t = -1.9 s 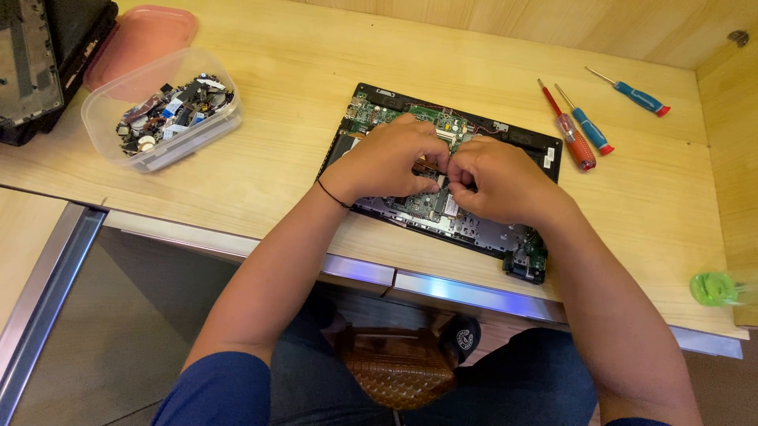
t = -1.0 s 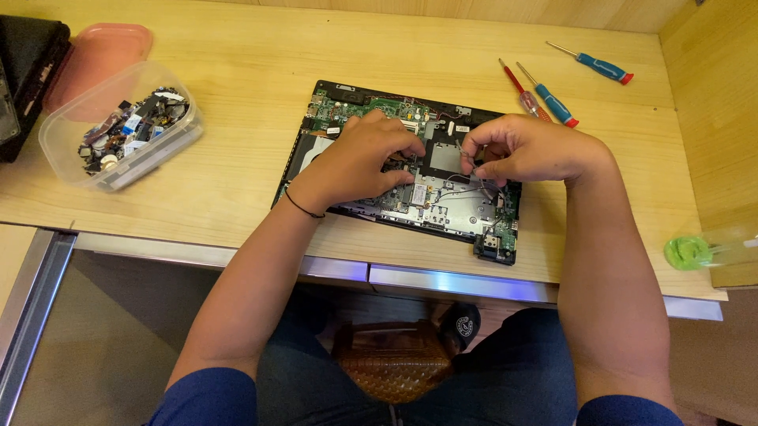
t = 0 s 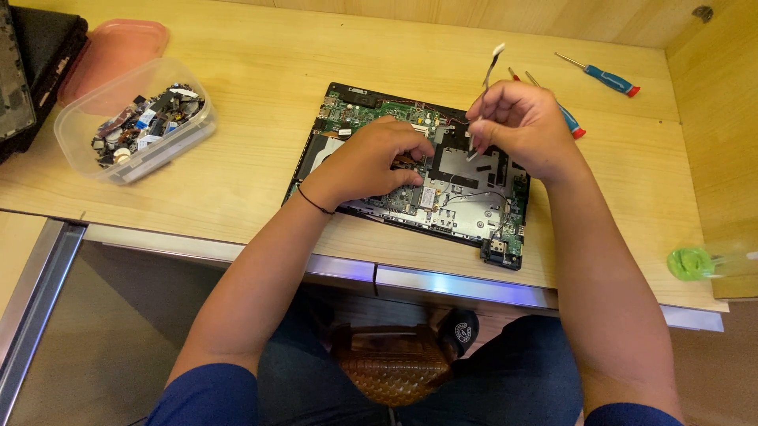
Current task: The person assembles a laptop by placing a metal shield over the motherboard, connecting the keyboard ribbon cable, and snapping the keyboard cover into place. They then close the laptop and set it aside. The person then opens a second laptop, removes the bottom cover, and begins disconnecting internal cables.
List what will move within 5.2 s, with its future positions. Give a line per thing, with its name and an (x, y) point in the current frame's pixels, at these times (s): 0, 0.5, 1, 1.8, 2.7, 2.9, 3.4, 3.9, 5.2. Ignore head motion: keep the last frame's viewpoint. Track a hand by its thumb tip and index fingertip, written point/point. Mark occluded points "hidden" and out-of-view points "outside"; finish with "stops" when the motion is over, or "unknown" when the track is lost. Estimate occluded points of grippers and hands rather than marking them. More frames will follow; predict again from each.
short cable with end connectors: (483, 97) (420, 111) (303, 55) (308, 61) (297, 73) stops
red-orange handled screwdriver: (515, 78) (515, 78) (515, 78) (515, 78) (515, 78) (515, 78) (548, 114) (521, 121) (446, 161)
thin black antenna wire: (476, 195) (476, 195) hidden hidden (489, 192) (545, 184) (477, 191) (477, 191) hidden
left hand: (421, 180)/(430, 155) (399, 109)/(398, 113) (293, 62)/(287, 49) (316, 82)/(318, 68) (338, 101)/(345, 93) (339, 100)/(346, 93) (347, 105)/(350, 95) (421, 155)/(433, 145) (461, 207)/(447, 182)
right hand: (471, 130)/(470, 118) (458, 135)/(455, 112) (454, 185)/(449, 197) (452, 191)/(450, 206) (475, 170)/(464, 158) (538, 134)/(526, 118) (553, 129)/(566, 116) (560, 103)/(570, 61) (439, 184)/(457, 141)

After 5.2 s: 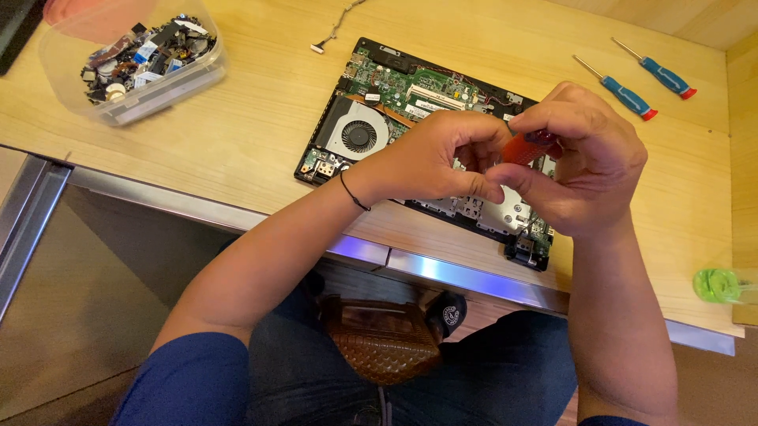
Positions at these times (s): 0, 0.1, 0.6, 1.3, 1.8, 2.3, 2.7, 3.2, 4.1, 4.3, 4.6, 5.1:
left hand: (504, 200)/(492, 170) (504, 196)/(489, 164) (500, 186)/(490, 159) (493, 167)/(490, 150) (487, 170)/(496, 171) (504, 189)/(515, 134) (510, 179)/(520, 162) (507, 171)/(529, 125) (496, 156)/(494, 159) (503, 186)/(503, 153) (499, 177)/(500, 152) (505, 192)/(501, 156)
right hand: (488, 172)/(519, 125) (487, 165)/(517, 118) (482, 166)/(540, 118) (503, 165)/(529, 110) (498, 174)/(554, 132) (544, 153)/(528, 128) (531, 151)/(525, 108) (533, 147)/(548, 86) (520, 151)/(534, 106) (507, 160)/(528, 111) (523, 153)/(532, 106) (515, 167)/(528, 118)

